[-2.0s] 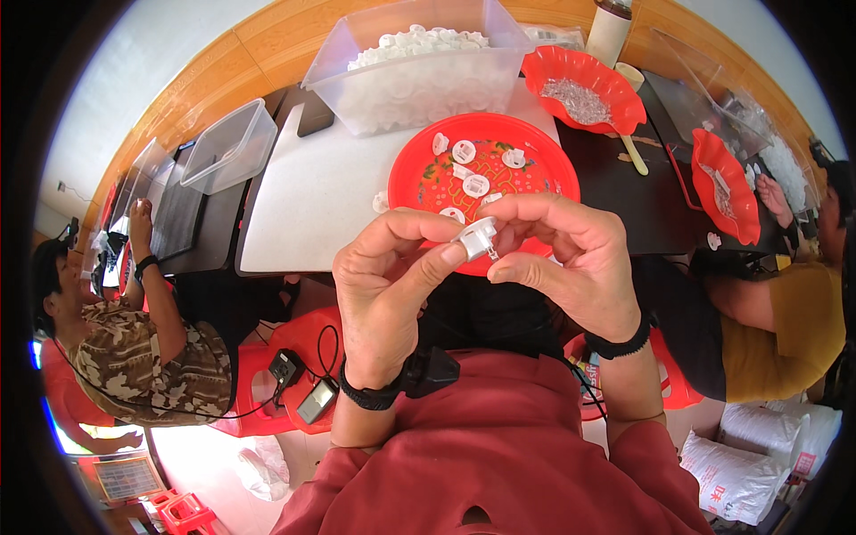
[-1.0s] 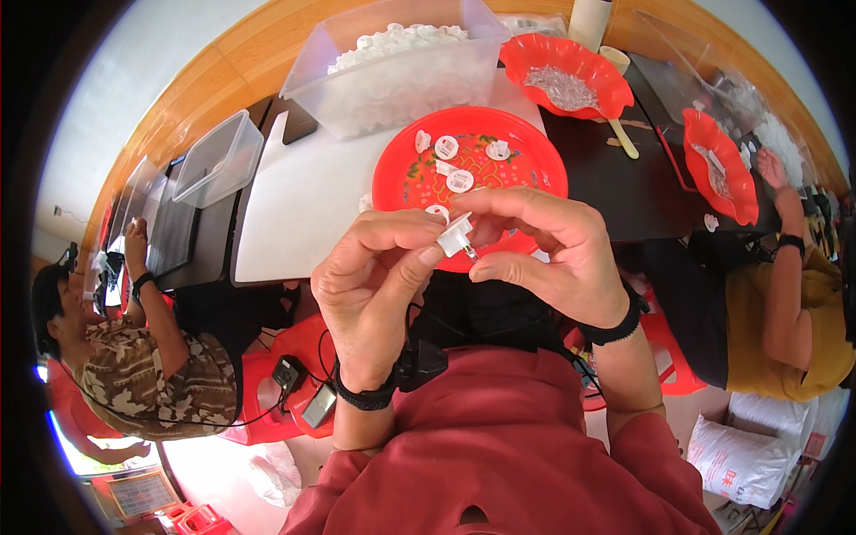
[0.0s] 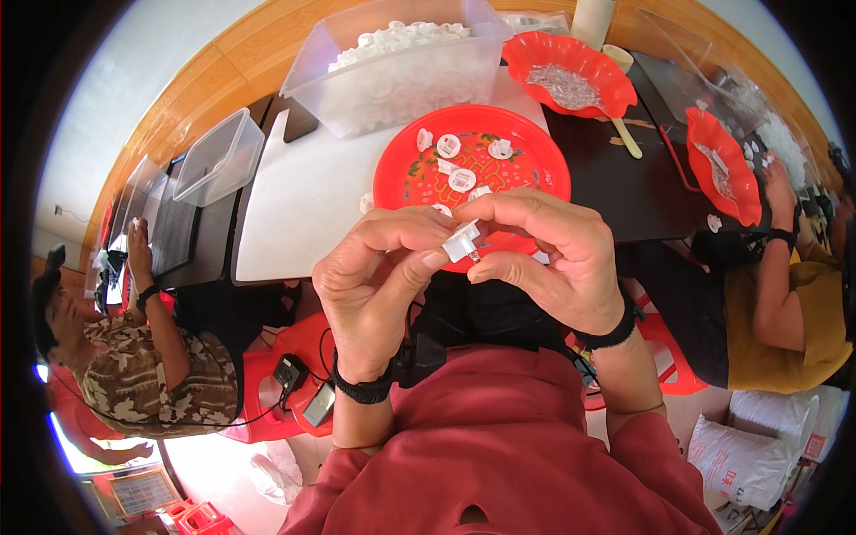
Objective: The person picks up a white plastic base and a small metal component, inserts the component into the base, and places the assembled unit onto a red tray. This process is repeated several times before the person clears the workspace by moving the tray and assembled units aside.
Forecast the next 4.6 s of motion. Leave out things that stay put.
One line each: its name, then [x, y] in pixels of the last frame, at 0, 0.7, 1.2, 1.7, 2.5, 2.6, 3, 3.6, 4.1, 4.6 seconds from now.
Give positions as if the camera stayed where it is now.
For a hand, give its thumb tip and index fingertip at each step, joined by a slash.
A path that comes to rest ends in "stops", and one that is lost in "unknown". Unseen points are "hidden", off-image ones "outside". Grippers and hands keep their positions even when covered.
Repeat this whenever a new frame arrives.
white plastic base: [461, 242] [461, 223] [507, 199] [167, 330] [275, 254] [304, 238] [314, 217] stops
left hand: [442, 254]/[434, 243] [443, 245]/[442, 231] [491, 215]/[492, 203] [184, 351]/[170, 338] [267, 270]/[268, 254] [295, 249]/[295, 236] [326, 230]/[321, 222] [359, 212]/[349, 186] [343, 244]/[323, 223] [325, 232]/[307, 215]
right hand: [472, 271]/[468, 217] [467, 271]/[460, 197] [507, 241]/[502, 178] [602, 126]/[578, 130] [594, 30]/[577, 31] [563, 35]/[552, 39] [587, 78]/[576, 76] [666, 67]/[647, 66] [683, 103]/[665, 112] [657, 104]/[644, 110]

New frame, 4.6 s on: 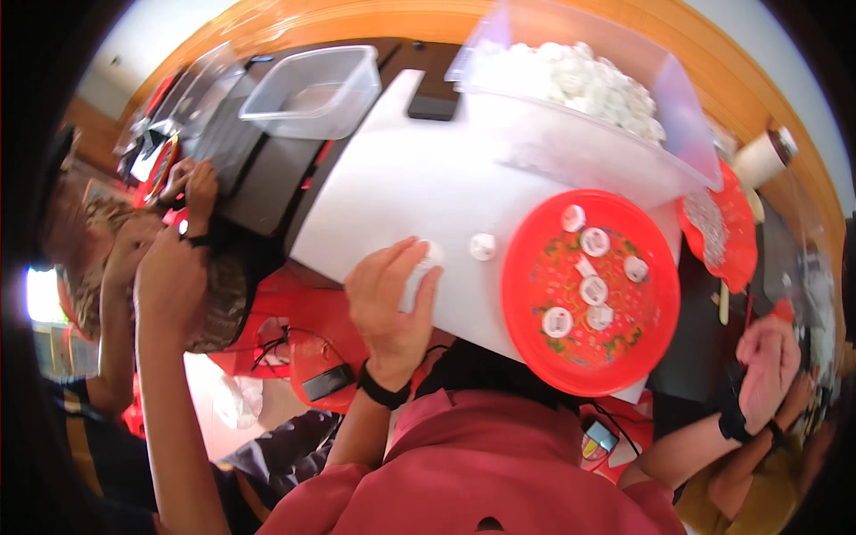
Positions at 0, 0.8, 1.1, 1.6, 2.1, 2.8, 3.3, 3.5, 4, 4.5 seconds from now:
white plastic base: [599, 317] [594, 314] [600, 331] [541, 332] [542, 333] [560, 349] [534, 334] [527, 329] [526, 310] [539, 296]
small metal pin: hidden hidden hidden hidden [622, 305] [603, 315] [582, 326] [581, 325] stops
left hand: [431, 272]/[422, 250] [496, 313]/[493, 290] [555, 356]/[560, 312] [547, 334]/[558, 322] [550, 325]/[564, 328] [580, 351]/[590, 347] [559, 337]/[564, 333] [553, 332]/[555, 329] [527, 290]/[557, 291] [525, 287]/[554, 267]
right hand: [772, 332]/[761, 329] [598, 321]/[604, 309] [611, 341]/[621, 333] [671, 315]/[674, 312] [630, 314]/[634, 309] [595, 346]/[603, 339] [587, 336]/[591, 312] [591, 345]/[591, 320] [604, 326]/[615, 310] [587, 332]/[593, 319]

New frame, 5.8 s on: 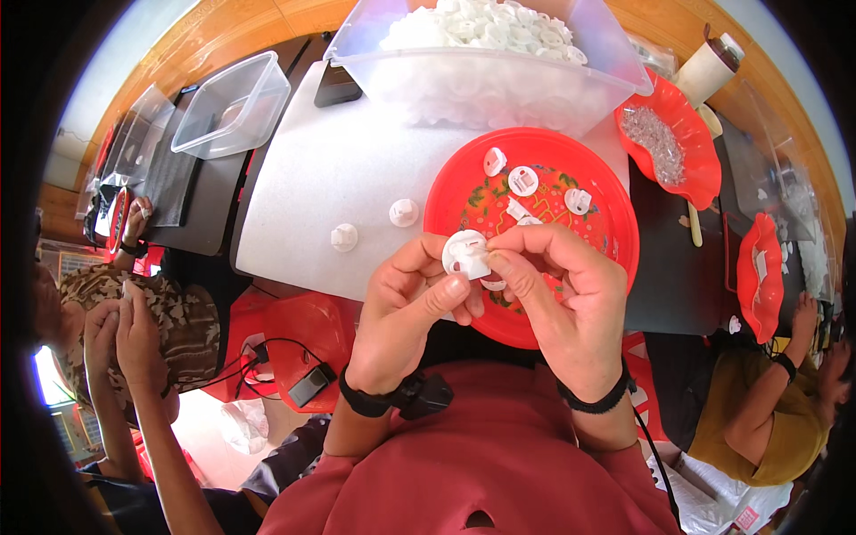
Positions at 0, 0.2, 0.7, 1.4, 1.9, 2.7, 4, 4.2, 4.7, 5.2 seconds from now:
white plastic base: [467, 254] [467, 252] [459, 256] [461, 254] [462, 254] [454, 255] [447, 260] [451, 260] [464, 277] [464, 296]
small metal pin: [484, 254] [485, 254] [479, 258] [484, 258] [483, 257] [481, 259] [472, 263] [475, 264] [483, 290] [476, 308]
left hand: [443, 265]/[464, 266] [450, 267]/[469, 254] [427, 255]/[453, 257] [431, 258]/[455, 250] [438, 258]/[454, 252] [445, 266]/[445, 261] [437, 270]/[434, 267] [443, 271]/[434, 267] [445, 284]/[442, 280] [437, 298]/[444, 295]
right hand: [500, 260]/[503, 252] [503, 262]/[502, 253] [502, 269]/[502, 260] [509, 268]/[505, 258] [499, 274]/[511, 264] [501, 274]/[515, 263] [490, 276]/[504, 268] [490, 274]/[504, 266] [502, 305]/[496, 253] [479, 322]/[483, 270]

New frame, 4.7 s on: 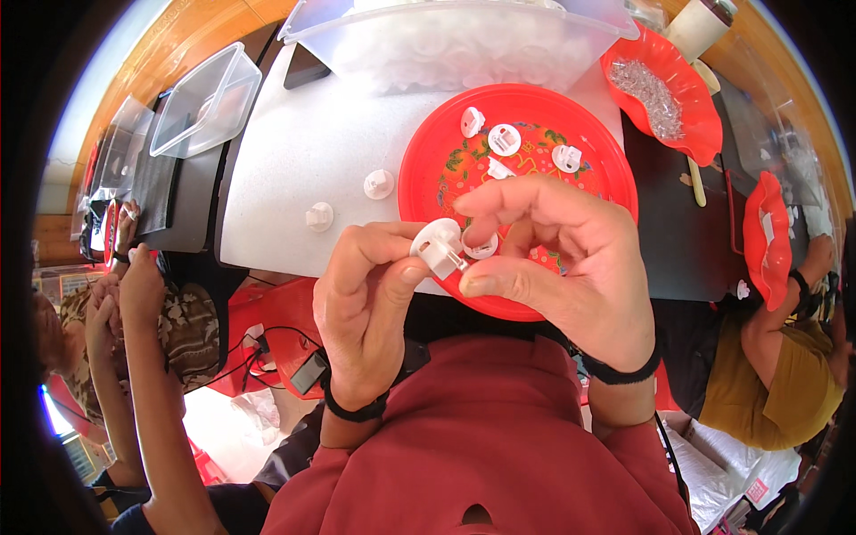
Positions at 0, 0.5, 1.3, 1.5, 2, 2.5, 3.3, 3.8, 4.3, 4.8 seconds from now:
white plastic base: [320, 215] [320, 215] [320, 215] [320, 215] [320, 215] [319, 216] [290, 282] [200, 357] hidden hidden
white plastic base: [437, 247] [436, 269] [390, 297] [374, 299] [325, 277] [283, 241] [281, 249] [180, 353] hidden hidden
small metal pin: [457, 261] [452, 281] hidden hidden hidden hidden hidden hidden hidden hidden
left hand: [416, 256]/[412, 253] [409, 273]/[416, 269] [376, 302]/[381, 296] [360, 307]/[365, 301] [313, 283]/[326, 280] [268, 256]/[282, 247] [277, 260]/[294, 241] [183, 362]/[180, 344] [177, 392]/[169, 371] [176, 380]/[171, 359]
right hand: [479, 276]/[469, 217] [453, 297]/[456, 237] [399, 316]/[396, 274] [384, 319]/[380, 279] [348, 300]/[350, 247] [323, 240]/[326, 191] [292, 294]/[278, 258] [450, 351]/[436, 315] [609, 293]/[591, 279] [619, 302]/[610, 279]

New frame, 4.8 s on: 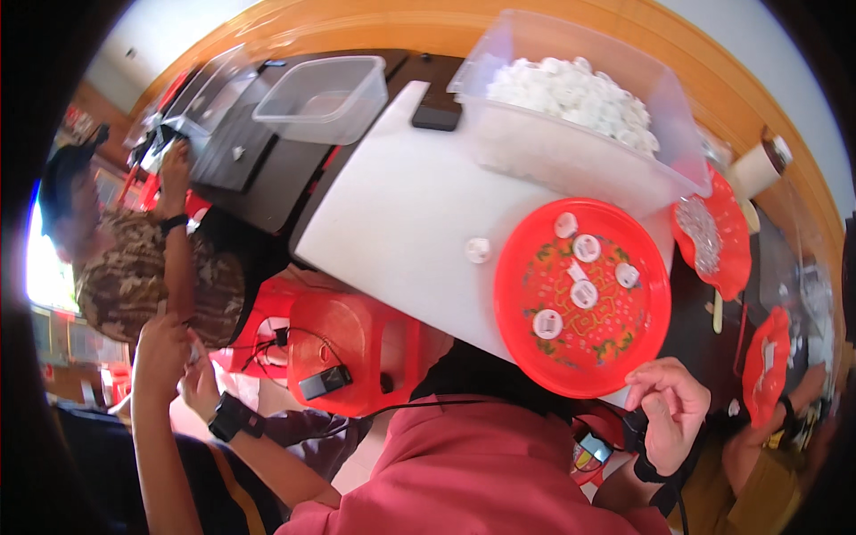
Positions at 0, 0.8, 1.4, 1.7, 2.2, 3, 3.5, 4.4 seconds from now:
left hand: [188, 337]/[192, 315] [130, 340]/[132, 323] [141, 336]/[145, 315] [130, 338]/[134, 321] [152, 340]/[158, 318] [415, 309]/[419, 308] [486, 328]/[486, 326] [604, 286]/[610, 262]
right hand: [642, 393]/[640, 375] [701, 386]/[691, 372] [720, 375]/[709, 362] [735, 371]/[728, 357] [772, 280]/[767, 271] [703, 247]/[714, 247] [708, 246]/[712, 246] [746, 224]/[745, 224]

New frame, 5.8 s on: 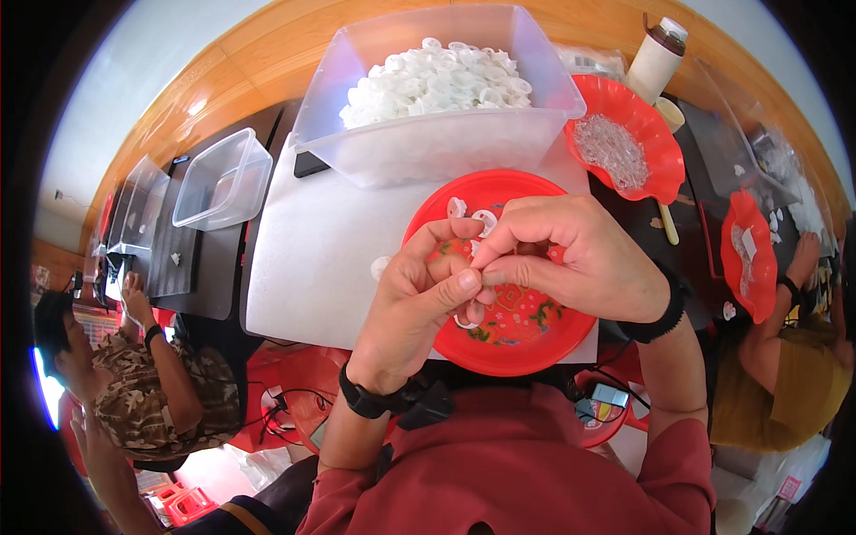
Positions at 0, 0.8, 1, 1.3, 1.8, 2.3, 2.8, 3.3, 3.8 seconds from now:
small metal pin: [480, 273] [547, 231] [550, 235] hidden hidden hidden [509, 349] [551, 333] [570, 303]
left hand: [473, 267]/[471, 227] [498, 294]/[507, 261] [499, 288]/[504, 263] [508, 278]/[504, 260] [488, 337]/[496, 325] [482, 337]/[479, 327] [495, 355]/[506, 355] [401, 320]/[414, 316] [396, 309]/[408, 295]
right hand: [498, 276]/[491, 273] [564, 229]/[562, 225] [571, 226]/[570, 220] [594, 233]/[596, 237] [539, 300]/[535, 288] [522, 311]/[527, 306] [522, 352]/[524, 338] [561, 339]/[568, 327] [594, 302]/[587, 292]

